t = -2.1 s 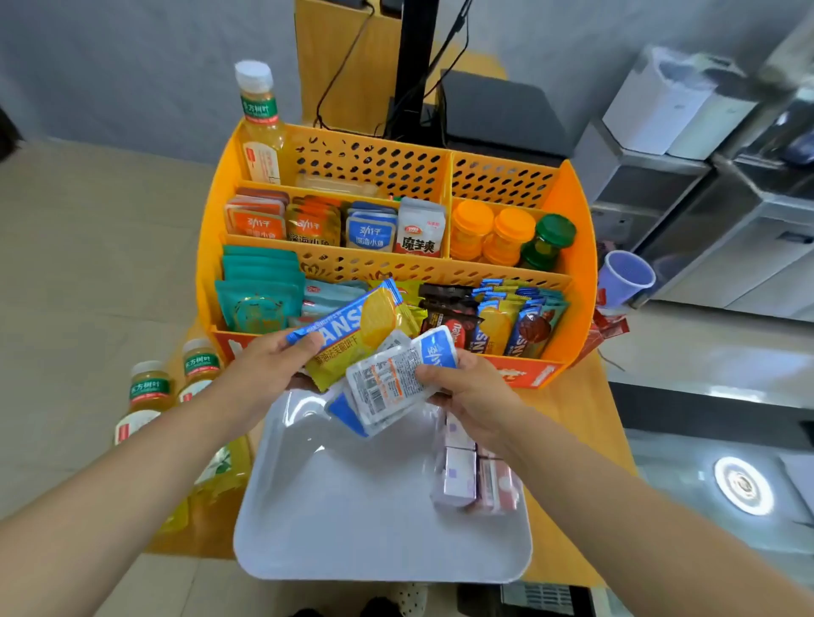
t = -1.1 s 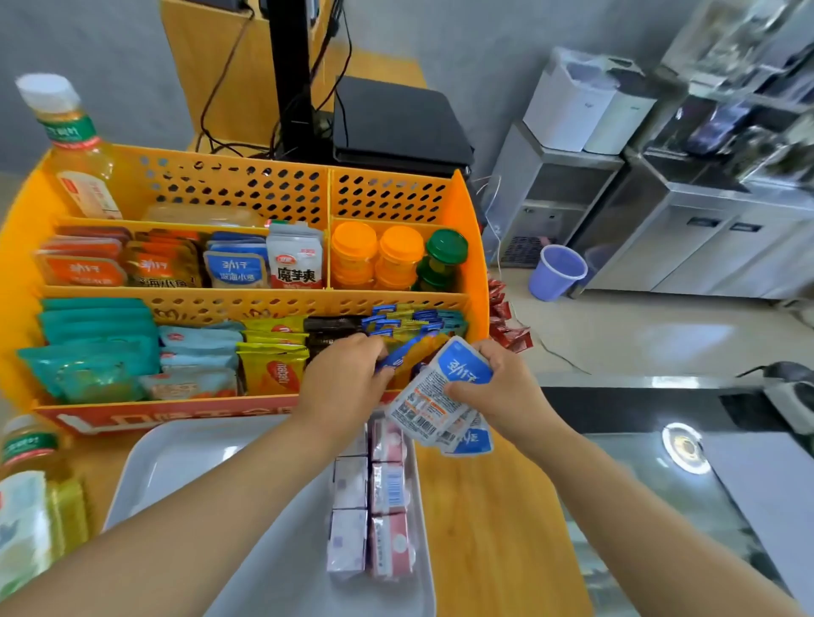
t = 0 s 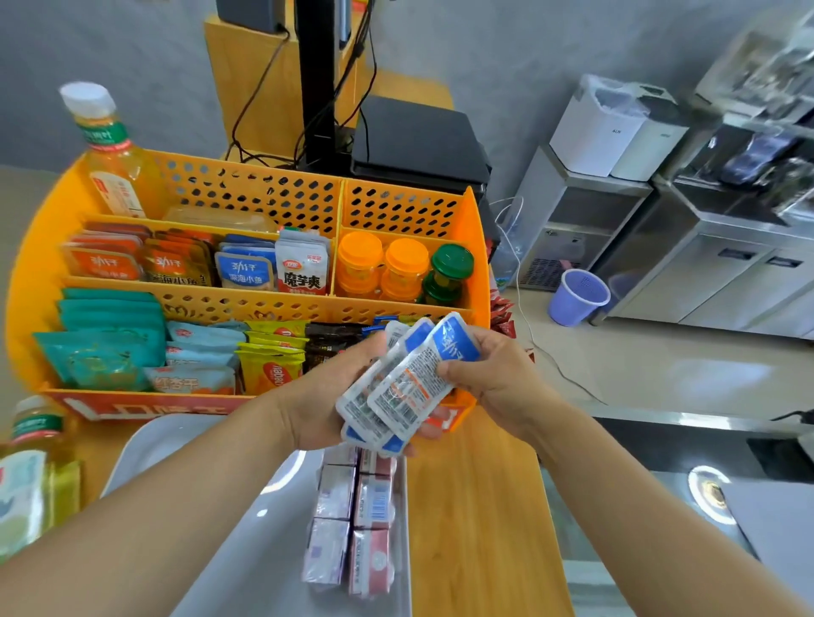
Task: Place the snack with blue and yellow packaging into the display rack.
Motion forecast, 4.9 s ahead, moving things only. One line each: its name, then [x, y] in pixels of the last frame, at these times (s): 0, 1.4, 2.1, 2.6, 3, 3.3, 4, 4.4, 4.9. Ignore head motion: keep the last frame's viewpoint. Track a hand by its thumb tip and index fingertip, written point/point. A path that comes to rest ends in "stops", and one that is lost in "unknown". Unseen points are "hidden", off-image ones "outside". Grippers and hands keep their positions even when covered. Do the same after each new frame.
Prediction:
bunch of blue and white snack sachets: [404, 385] [285, 356] [215, 372] [217, 456] [229, 473] [224, 463] [228, 225] [250, 271] [234, 273]
left hand: [395, 338]/[438, 363] [252, 335]/[240, 293] [203, 310]/[242, 350] [208, 459]/[238, 418] [213, 490]/[221, 443] [228, 483]/[224, 456] [235, 241]/[228, 212] [232, 278]/[241, 252] [210, 265]/[219, 244]
right hand: [433, 369]/[433, 342] [311, 347]/[309, 337] [227, 380]/[219, 357] [246, 467]/[236, 407] [257, 478]/[263, 448] [241, 463]/[246, 448] [241, 242]/[251, 223] [260, 280]/[264, 258] [276, 270]/[273, 243]

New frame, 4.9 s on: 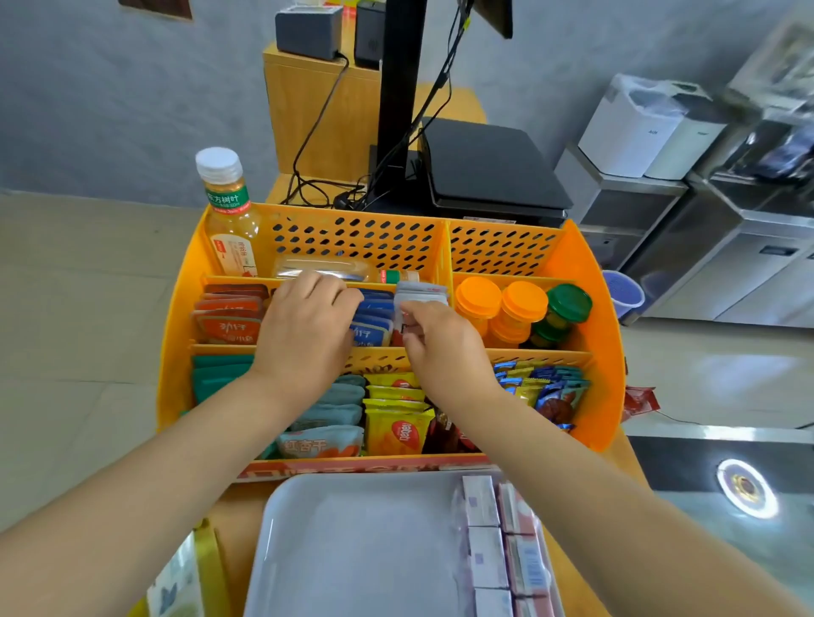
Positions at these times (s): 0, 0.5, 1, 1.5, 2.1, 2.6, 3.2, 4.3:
blue and yellow snack packet: [547, 442] [556, 440] [566, 431] [512, 413] [529, 425] [528, 427] [519, 426] [512, 424]
left hand: [340, 325]/[348, 303] [540, 461]/[535, 437] [600, 468]/[553, 443] [616, 461]/[570, 447] [506, 417]/[517, 399] [523, 373]/[533, 369] [509, 365]/[515, 365] [489, 387]/[509, 380]
right hand: [407, 326]/[399, 297] [589, 352]/[574, 346] [614, 367]/[599, 367] [616, 365]/[601, 367] [568, 390]/[569, 387] [564, 386]/[570, 391] [565, 387]/[567, 384] [561, 388]/[564, 381]

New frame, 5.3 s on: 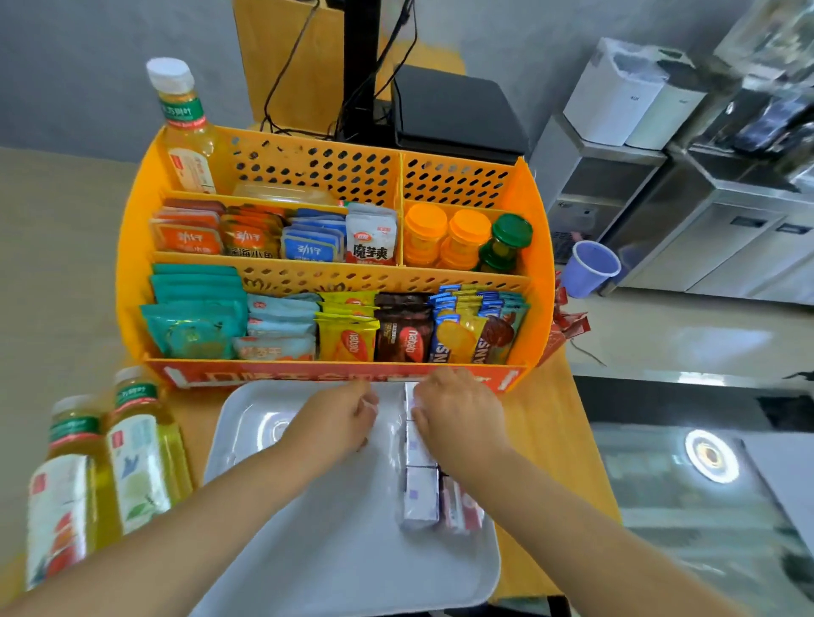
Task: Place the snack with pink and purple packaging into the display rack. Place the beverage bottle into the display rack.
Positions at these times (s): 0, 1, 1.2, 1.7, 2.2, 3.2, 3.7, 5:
purple snack three-pack: [420, 454] [376, 455] [372, 456] [371, 425] [410, 324] [454, 132] [451, 159] [416, 158]
pink snack three-pack: [460, 490] [453, 464] [451, 468] [447, 430] [483, 333] [497, 158] [493, 174] [493, 171]
left hand: [367, 402]/[376, 403] [378, 434]/[365, 426] [372, 437]/[360, 427] [368, 413]/[368, 389] [418, 311]/[411, 282] [445, 102]/[432, 79] [438, 160]/[434, 141] [168, 63]/[182, 57]
right hand: [419, 405]/[423, 398] [425, 420]/[463, 414] [444, 424]/[461, 431] [460, 388]/[454, 384] [492, 290]/[485, 276] [505, 127]/[510, 112] [504, 157]/[505, 140] [343, 209]/[345, 216]

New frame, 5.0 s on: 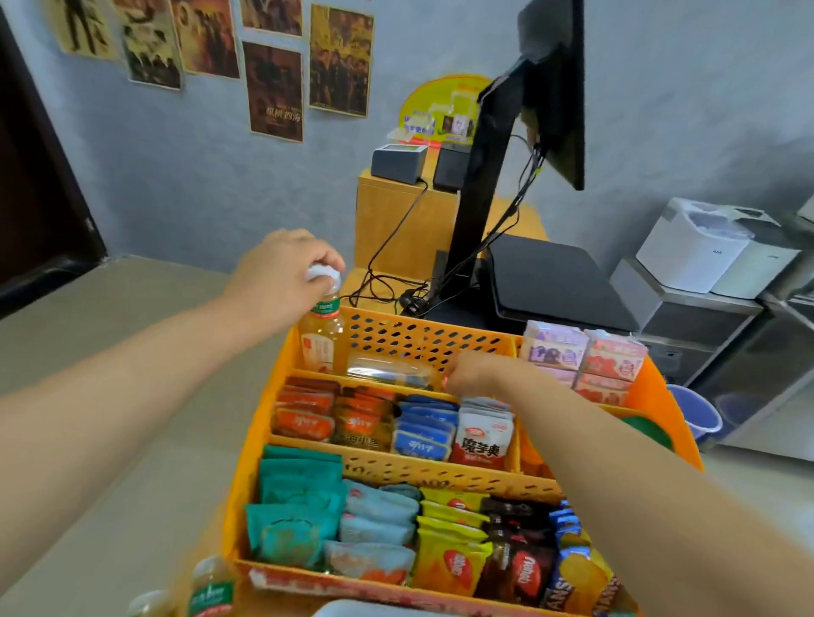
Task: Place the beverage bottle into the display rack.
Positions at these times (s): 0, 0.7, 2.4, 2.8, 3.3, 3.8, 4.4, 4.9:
tea bottle with red ship label: hidden hidden outside outside outside [265, 385] [289, 340] [320, 292]
tea bottle with green flower label: hidden hidden outside outside [261, 536] [458, 330] [461, 361] [468, 362]
tea bottle with dark striped label: [397, 373] [407, 357] [379, 333] [379, 333] [379, 333] [379, 333] [379, 333] [408, 340]
left hand: [328, 277]/[341, 273] [325, 287]/[343, 262] [174, 610]/[162, 608] [167, 593]/[167, 588] [223, 406]/[236, 401] [340, 244]/[345, 237] [342, 228]/[348, 224] [357, 192]/[361, 178]
right hand: [449, 389]/[450, 394] [447, 303]/[463, 320] outside outside/[203, 613] [248, 433]/[261, 416] [456, 279]/[482, 261] [420, 281]/[437, 238] [398, 296]/[413, 270]

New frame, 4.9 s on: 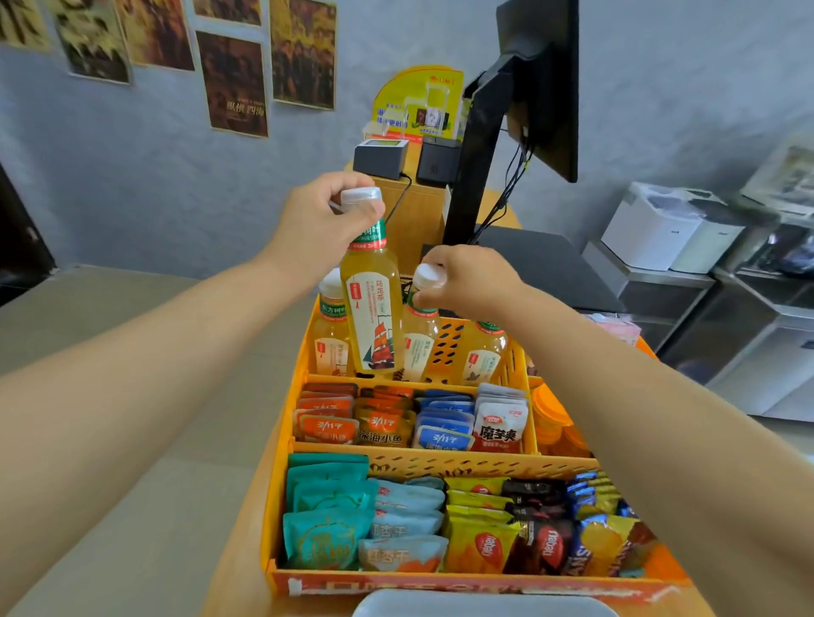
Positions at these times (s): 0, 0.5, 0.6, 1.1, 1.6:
tea bottle with red ship label: [373, 300] [384, 335] [381, 341] [378, 346] [380, 348]
left hand: [376, 196]/[377, 181] [409, 278]/[404, 258] [406, 286]/[402, 266] [400, 295]/[395, 270] [397, 310]/[394, 276]
right hand: [411, 295]/[422, 268] [422, 303]/[434, 279] [423, 307]/[436, 279] [471, 319]/[474, 292] [480, 338]/[500, 313]

